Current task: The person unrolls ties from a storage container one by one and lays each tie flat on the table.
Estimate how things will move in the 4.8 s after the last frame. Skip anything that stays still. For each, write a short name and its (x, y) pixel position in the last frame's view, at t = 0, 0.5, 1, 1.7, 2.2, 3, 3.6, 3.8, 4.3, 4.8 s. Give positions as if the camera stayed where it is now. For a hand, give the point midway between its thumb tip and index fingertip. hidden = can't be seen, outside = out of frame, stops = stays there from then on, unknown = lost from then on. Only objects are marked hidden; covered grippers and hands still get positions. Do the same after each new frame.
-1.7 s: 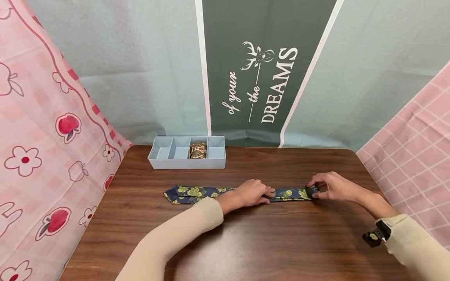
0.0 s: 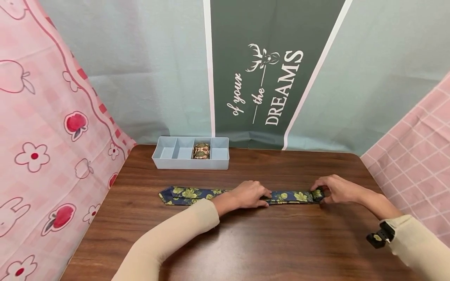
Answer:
left hand: (276, 203) (290, 202) (289, 204) (286, 203) (281, 202) (284, 204) (290, 201) (290, 201) (288, 201) (284, 201)
right hand: (323, 198) (320, 199) (323, 200) (328, 197) (330, 198) (331, 199) (330, 198) (330, 196) (333, 198) (335, 196)

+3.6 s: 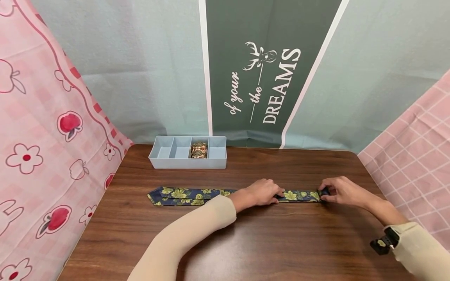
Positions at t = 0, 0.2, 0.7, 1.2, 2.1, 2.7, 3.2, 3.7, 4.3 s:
right hand: (327, 197) (328, 195) (330, 197) (332, 195) (334, 195) (335, 194) (334, 196) (337, 196) (340, 197)

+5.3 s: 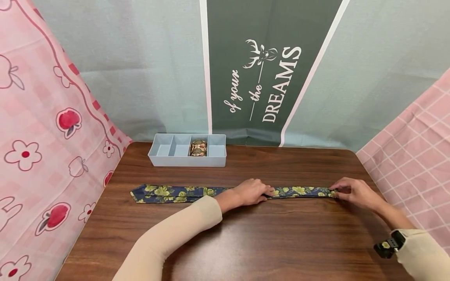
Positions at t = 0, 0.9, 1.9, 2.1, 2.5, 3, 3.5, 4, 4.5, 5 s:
navy floral tie: (226, 192) (236, 194) stops
left hand: (277, 198) (261, 191) (205, 173) (194, 173) (170, 174) (156, 183) (154, 189) (154, 191) (155, 192) (153, 186)

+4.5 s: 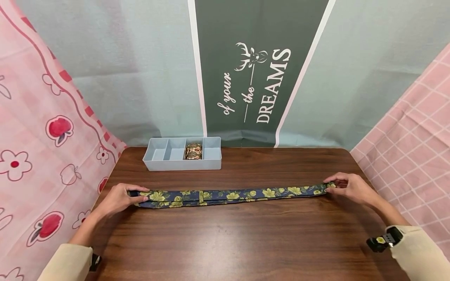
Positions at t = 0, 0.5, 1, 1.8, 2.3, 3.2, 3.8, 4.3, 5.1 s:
navy floral tie: (232, 196) (233, 195) (234, 186) (235, 178) stops
left hand: (150, 197) (148, 190) (146, 180) (149, 173) (153, 172) (156, 177) (154, 178) (146, 174) (151, 153)
right hand: (332, 188) (335, 186) (340, 175) (335, 165) (332, 164) (326, 164) (325, 167) (326, 166) (312, 154)

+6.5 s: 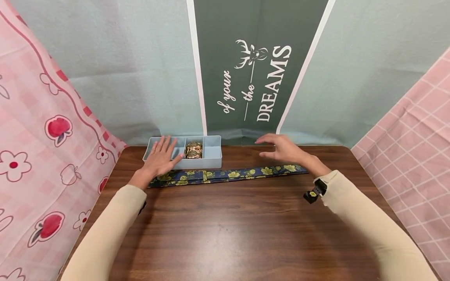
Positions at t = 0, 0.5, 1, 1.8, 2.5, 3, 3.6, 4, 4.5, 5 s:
right hand: (263, 149) (238, 149) (219, 148) (202, 147) (192, 149) (189, 152) (191, 155) (191, 154) (194, 153) (193, 147)

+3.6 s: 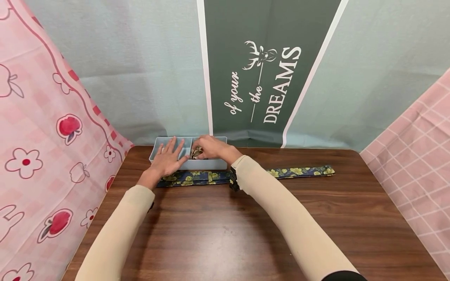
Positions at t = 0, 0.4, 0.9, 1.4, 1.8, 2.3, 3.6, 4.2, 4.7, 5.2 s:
rolled brown and gold patterned tie: (198, 152) (197, 152) (199, 152) (199, 150) (199, 147) (207, 145) (238, 174) (249, 191) (250, 197) (250, 200)
right hand: (197, 155) (198, 155) (200, 153) (199, 147) (202, 140) (211, 138) (242, 171) (253, 188) (253, 195) (253, 199)

